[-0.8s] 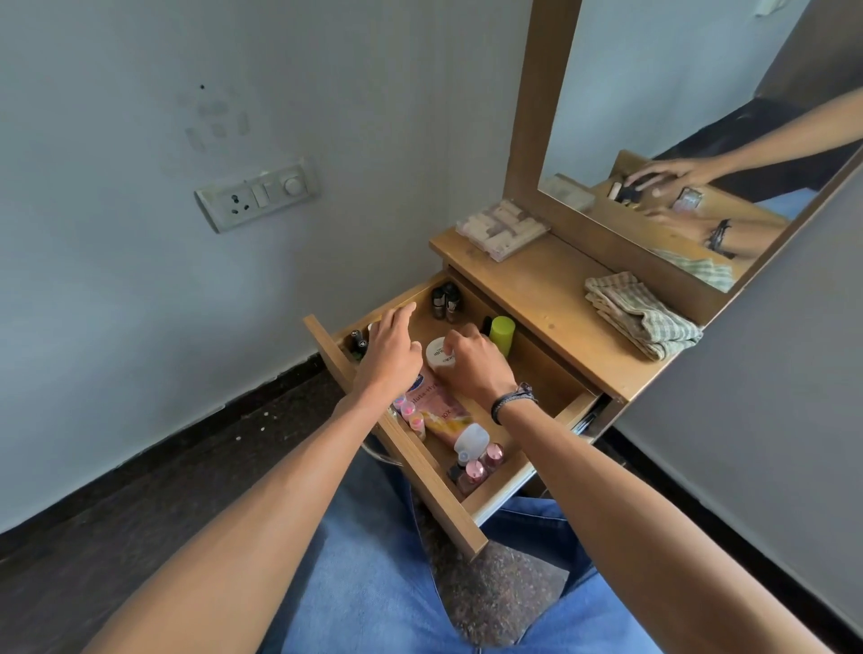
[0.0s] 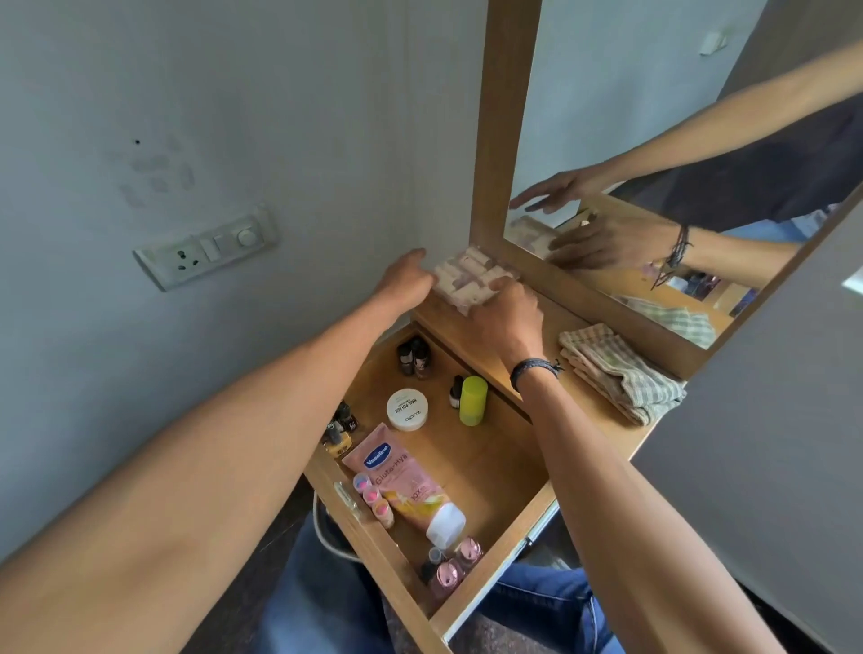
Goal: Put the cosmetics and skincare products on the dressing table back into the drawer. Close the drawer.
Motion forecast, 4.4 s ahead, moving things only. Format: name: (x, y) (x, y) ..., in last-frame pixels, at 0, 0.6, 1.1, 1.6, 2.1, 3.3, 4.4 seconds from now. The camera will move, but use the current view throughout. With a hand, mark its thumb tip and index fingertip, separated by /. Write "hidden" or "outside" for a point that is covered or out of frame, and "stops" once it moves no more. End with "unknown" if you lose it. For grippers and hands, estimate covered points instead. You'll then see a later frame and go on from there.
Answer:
clear plastic cosmetics box: (471, 279) (458, 288) (436, 449) (477, 471) (484, 471) (486, 514) hidden
wooden drawer: (431, 465) (431, 465) (431, 465) (431, 465) (431, 465) (420, 468) (457, 384)
left hand: (435, 277)/(424, 249) (419, 289)/(419, 274) (403, 430)/(404, 417) (451, 457)/(445, 436) (452, 458)/(463, 453) (320, 523)/(299, 468) (441, 376)/(444, 366)
right hand: (479, 310)/(489, 292) (471, 324)/(469, 300) (439, 482)/(458, 453) (496, 491)/(505, 477) (502, 494)/(502, 481) (364, 610)/(367, 572) (552, 460)/(539, 434)

